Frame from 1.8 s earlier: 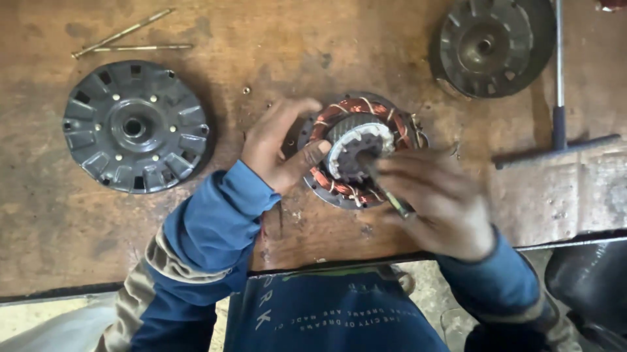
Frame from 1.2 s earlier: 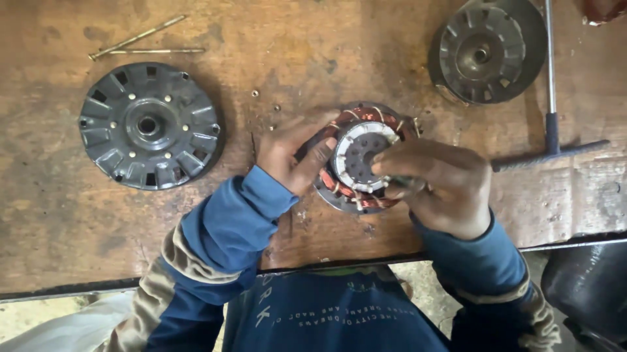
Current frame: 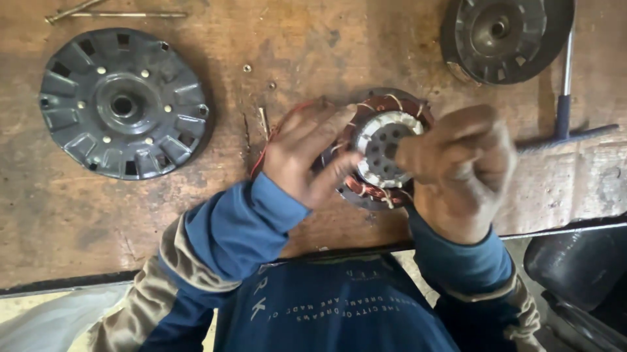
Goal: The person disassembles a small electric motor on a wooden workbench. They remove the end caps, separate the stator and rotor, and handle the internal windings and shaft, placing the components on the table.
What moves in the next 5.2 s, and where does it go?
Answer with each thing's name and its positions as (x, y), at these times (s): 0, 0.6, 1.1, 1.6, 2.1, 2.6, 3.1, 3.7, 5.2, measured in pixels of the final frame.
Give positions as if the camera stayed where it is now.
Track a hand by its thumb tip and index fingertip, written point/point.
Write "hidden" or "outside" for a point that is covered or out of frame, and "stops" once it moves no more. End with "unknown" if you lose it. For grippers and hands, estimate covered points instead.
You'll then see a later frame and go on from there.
rotor with steel shaft: (388, 150) (391, 148) (390, 142) (391, 146) (389, 140) (382, 142) (382, 143) (418, 141) (382, 129)
stator with copper windings and wires: (384, 150) (386, 147) (389, 144) (394, 149) (386, 141) (380, 144) (383, 138) (421, 127) (376, 117)
left hand: (358, 159)/(347, 109) (380, 193)/(357, 123) (383, 193)/(356, 120) (382, 193)/(360, 122) (353, 142)/(333, 98) (352, 141)/(343, 104) (354, 138)/(334, 101) (379, 128)/(364, 60) (370, 111)/(338, 66)
right hand: (473, 158)/(442, 147) (424, 139)/(405, 85) (419, 150)/(408, 131) (413, 156)/(411, 138) (463, 138)/(459, 122) (430, 151)/(438, 111) (425, 150)/(440, 91) (467, 149)/(487, 79) (396, 158)/(398, 153)

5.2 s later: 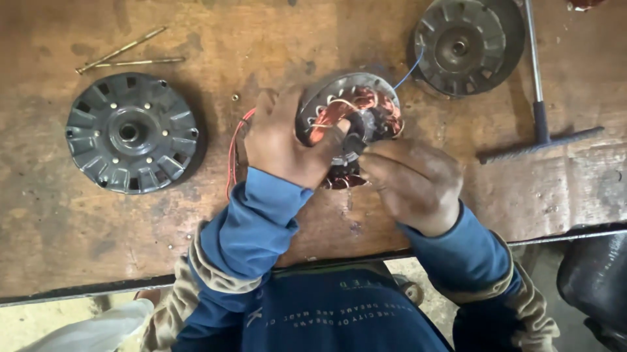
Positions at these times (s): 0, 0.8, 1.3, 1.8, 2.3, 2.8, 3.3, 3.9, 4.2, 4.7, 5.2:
rotor with steel shaft: (353, 139) (369, 112) (366, 115) (414, 112) (374, 137) (379, 110) (444, 125) (389, 97) (389, 114) (394, 147) (402, 157)
stator with copper windings and wires: (349, 129) (364, 114) (361, 115) (458, 93) (432, 109) (397, 108) (416, 125) (378, 112) (375, 119) (389, 137) (393, 141)
left hand: (343, 125)/(310, 90) (329, 80)/(310, 46) (352, 117)/(309, 55) (354, 163)/(335, 100) (368, 161)/(355, 135) (377, 127)/(351, 115) (429, 123)/(416, 101) (345, 117)/(328, 85) (377, 130)/(310, 63) (364, 134)/(324, 83) (376, 143)/(348, 93)
right hand: (369, 164)/(366, 158) (388, 105)/(394, 99) (384, 107)/(390, 100) (515, 85)/(507, 49) (513, 113)/(486, 59) (432, 77)/(394, 42) (441, 137)/(450, 98) (401, 108)/(398, 84) (398, 128)/(400, 105) (434, 108)/(433, 18) (406, 144)/(395, 71)

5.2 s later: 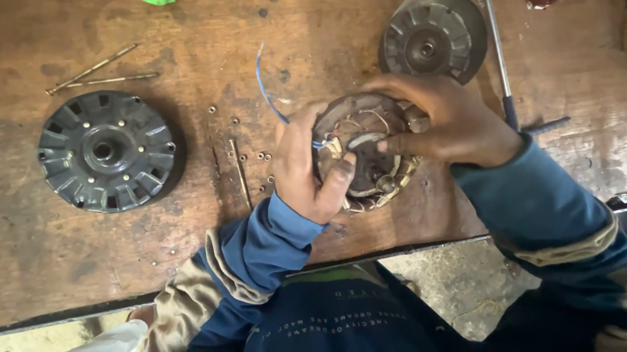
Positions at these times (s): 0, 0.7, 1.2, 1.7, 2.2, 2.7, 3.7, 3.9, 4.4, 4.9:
rotor with steel shaft: (374, 166) (390, 143) (363, 126) (332, 111) (317, 112) (333, 98) (225, 51) stops
stator with copper windings and wires: (364, 152) (379, 129) (361, 108) (331, 86) (321, 89) (333, 83) (357, 93) (349, 99) (342, 98) (332, 96)
left hand: (348, 155)/(318, 109) (371, 131)/(328, 72) (341, 192)/(255, 119) (333, 118)/(272, 85) (310, 110)/(262, 72) (292, 102)/(249, 62) (328, 86)/(300, 39) (332, 85)/(302, 56) (318, 84)/(291, 56) (309, 92)/(279, 64)
right hand: (378, 154)/(363, 86) (384, 97)/(380, 42) (372, 79)/(362, 24) (360, 74)/(346, 14) (319, 82)/(325, 14) (342, 108)/(357, 13) (365, 77)/(368, 28) (359, 73)/(352, 39) (443, 90)/(428, 59) (592, 229)/(577, 201)

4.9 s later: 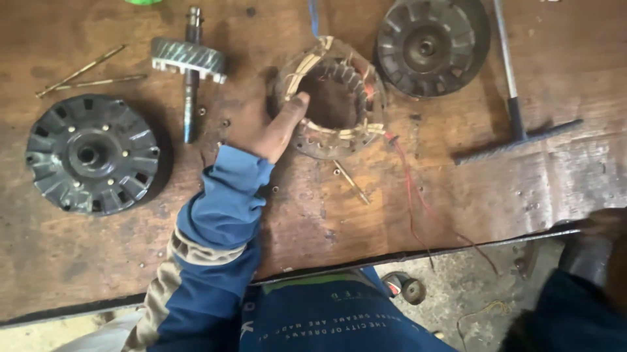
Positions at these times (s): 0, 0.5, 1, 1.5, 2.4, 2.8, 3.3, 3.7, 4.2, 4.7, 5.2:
rotor with steel shaft: (189, 61) (189, 61) (189, 61) (189, 61) (189, 61) (189, 61) (189, 61) (189, 61) (189, 61) (189, 61) (171, 88)
stator with copper windings and wires: (330, 98) (325, 73) (295, 20) (305, 41) stops
black motor end cap with label: (433, 44) (433, 44) (433, 44) (433, 44) (433, 44) (433, 44) (433, 44) (433, 44) (425, 73) (472, 82) (396, 108)
long brass bolt: (184, 193) (184, 193) (184, 193) (184, 193) (184, 193) (184, 193) (188, 178) (369, 181) (279, 182) stops
left hand: (302, 95)/(275, 66) (286, 63)/(275, 45) (258, 3)/outside (261, 3)/outside (122, 232)/(65, 204) (207, 208)/(177, 171) (189, 175)/(187, 154) (349, 199)/(370, 167) (221, 187)/(210, 154) (223, 163)/(207, 126) (215, 146)/(184, 113)
right hand: (605, 244)/(590, 212) (519, 226)/(512, 213) (505, 225)/(504, 214) (514, 229)/(504, 216) (529, 197)/(546, 172) (488, 198)/(493, 177) (494, 204)/(495, 186) (406, 223)/(406, 193) (427, 136)/(419, 114) (479, 160)/(497, 160) (421, 183)/(431, 174)

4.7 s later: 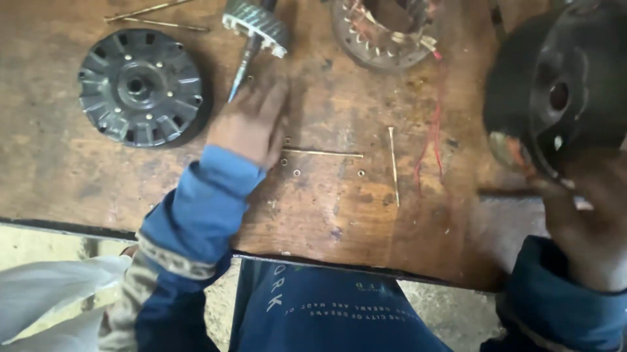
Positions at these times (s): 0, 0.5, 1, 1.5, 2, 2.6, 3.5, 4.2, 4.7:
rotor with steel shaft: (256, 28) (260, 30) (288, 56) stops
black motor end cap with label: (558, 98) (477, 101) (448, 105) (476, 109) (609, 191) (516, 135) (516, 135) (516, 135) (498, 147)
long brass bolt: (323, 153) (323, 153) (323, 153) (323, 153) (361, 142) (405, 130) (331, 131) (533, 153) (551, 163)
long brass bolt: (394, 165) (394, 165) (394, 165) (394, 165) (394, 165) (405, 160) (421, 152) (498, 140) (522, 146)
pair of long brass bolts: (155, 17) (155, 17) (155, 17) (155, 17) (155, 17) (155, 17) (155, 17) (155, 17) (193, 31)
left hand: (280, 118)/(278, 78) (275, 102)/(257, 61) (278, 138)/(285, 95) (309, 156)/(317, 124) (383, 151)/(407, 137) (373, 137)/(373, 128) (320, 150)/(322, 132) (415, 166)/(427, 147) (198, 49)/(199, 0)
right hand: (539, 180)/(560, 183) (477, 184)/(492, 177) (470, 185)/(475, 176) (496, 189)/(500, 174) (587, 275)/(589, 273) (553, 197)/(558, 179) (442, 172)/(435, 144) (505, 179)/(516, 151) (465, 191)/(471, 160)

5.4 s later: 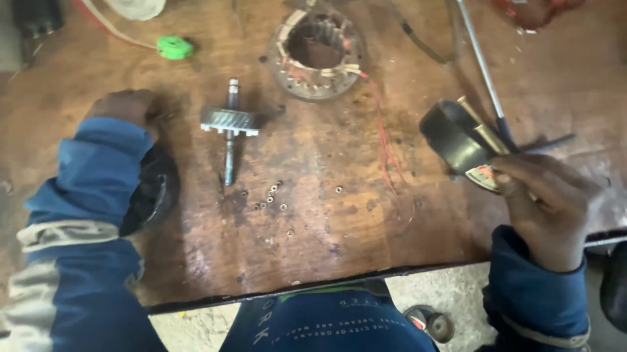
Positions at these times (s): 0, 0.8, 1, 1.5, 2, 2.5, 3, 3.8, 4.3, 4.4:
black motor end cap with label: (464, 143) (385, 122) stops
long brass bolt: (490, 140) (373, 160) (353, 164) (314, 179) (315, 185) (315, 190) (321, 194) (345, 211) (383, 153) (383, 150)
long brass bolt: (480, 123) (365, 146) (349, 148) (313, 175) (314, 182) (315, 188) (318, 191) (345, 209) (383, 151) (384, 148)
pair of long brass bolts: hidden hidden hidden (236, 125) (260, 211) (271, 220) (278, 216) (343, 211) (383, 153) (382, 150)
left hand: (154, 125)/(154, 108) (154, 121)/(152, 107) (143, 106)/(135, 91) (230, 113)/(231, 112) (246, 184)/(250, 182) (268, 195)/(274, 188) (263, 184)/(284, 184) (347, 216)/(354, 228) (377, 142)/(390, 120) (355, 158)/(367, 131)
right hand: (496, 171)/(499, 158) (403, 173)/(386, 173) (392, 183)/(371, 174) (341, 212)/(319, 199) (334, 228)/(319, 197) (344, 214)/(326, 194) (319, 214)/(311, 179) (403, 227)/(388, 193) (465, 230)/(456, 209) (440, 225)/(432, 206)

